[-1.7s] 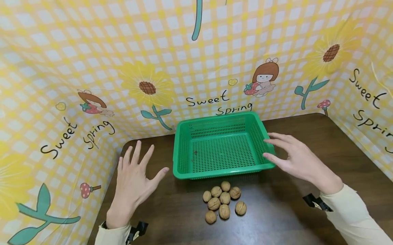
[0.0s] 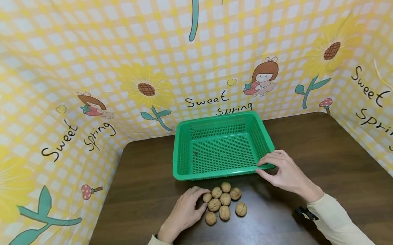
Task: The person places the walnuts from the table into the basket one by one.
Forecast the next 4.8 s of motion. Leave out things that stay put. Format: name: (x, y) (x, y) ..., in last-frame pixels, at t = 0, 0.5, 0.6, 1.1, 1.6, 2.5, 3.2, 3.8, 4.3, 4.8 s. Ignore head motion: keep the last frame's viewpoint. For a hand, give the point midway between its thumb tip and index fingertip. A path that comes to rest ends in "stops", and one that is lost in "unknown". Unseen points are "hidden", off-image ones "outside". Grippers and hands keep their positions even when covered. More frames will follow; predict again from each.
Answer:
small light walnut: (207, 197) (201, 194) (202, 194) (201, 156) (206, 136) (212, 137) (212, 141) (214, 147) stops
left hand: (203, 196) (198, 193) (199, 194) (198, 157) (203, 136) (209, 135) (210, 142) (214, 132) (214, 152) (215, 191)

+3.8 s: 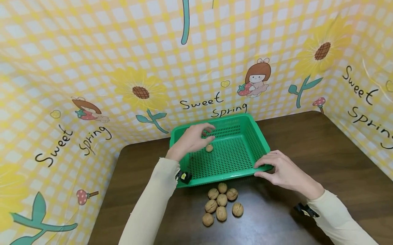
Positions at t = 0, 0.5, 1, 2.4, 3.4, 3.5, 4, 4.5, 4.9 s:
brown walnut: (211, 206) (211, 206) (211, 206) (210, 205) (212, 159) (213, 153) (213, 134) (210, 137) (216, 146)
left hand: (209, 133) (210, 153) (211, 192) (209, 203) (210, 158) (211, 153) (209, 133) (206, 136) (213, 144)

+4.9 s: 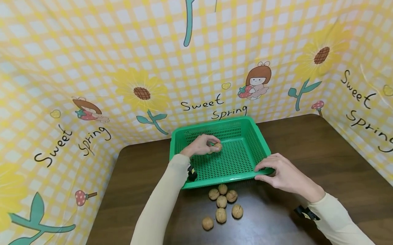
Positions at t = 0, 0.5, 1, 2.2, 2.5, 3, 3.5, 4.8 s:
brown walnut: (208, 223) (208, 223) (208, 223) (208, 223) (208, 223) (209, 224) (209, 218) (201, 139)
left hand: (213, 146) (213, 149) (214, 145) (214, 200) (208, 214) (205, 223) (207, 217) (198, 140)

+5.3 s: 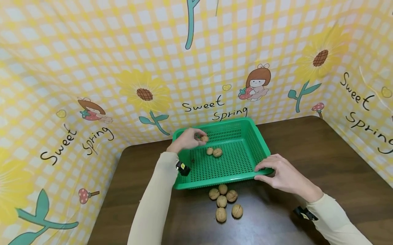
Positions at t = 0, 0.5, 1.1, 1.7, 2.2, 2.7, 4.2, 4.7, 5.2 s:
brown walnut: (204, 140) (203, 145) (205, 149) stops
brown walnut: (221, 215) (221, 215) (221, 215) (221, 215) (221, 215) (221, 215) (222, 212) (222, 191) (220, 161)
left hand: (200, 139) (199, 145) (201, 148) (208, 142) (221, 162) (228, 199) (220, 212) (220, 191) (217, 162)

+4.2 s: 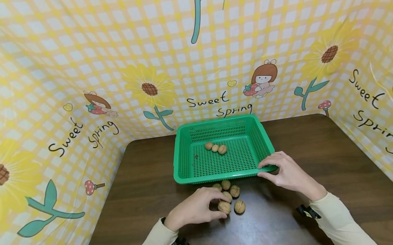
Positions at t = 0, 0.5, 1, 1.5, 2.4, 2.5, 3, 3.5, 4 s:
brown walnut: (224, 208) (225, 187) (224, 157) (214, 139) (212, 138) (213, 140) (214, 140) (218, 141) (214, 141)
left hand: (223, 208) (223, 187) (220, 158) (211, 139) (209, 138) (210, 139) (211, 139) (210, 137) (210, 130)

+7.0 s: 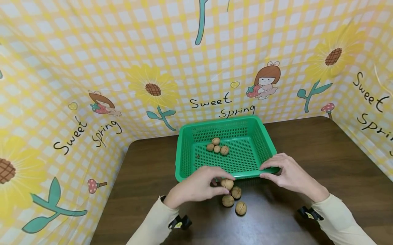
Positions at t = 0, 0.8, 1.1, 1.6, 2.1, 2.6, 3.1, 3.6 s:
brown walnut: (227, 184) (218, 134) (213, 135) (209, 141) stops
left hand: (225, 186) (215, 136) (211, 136) (206, 140) (207, 139) (209, 136) (221, 147) (225, 181)

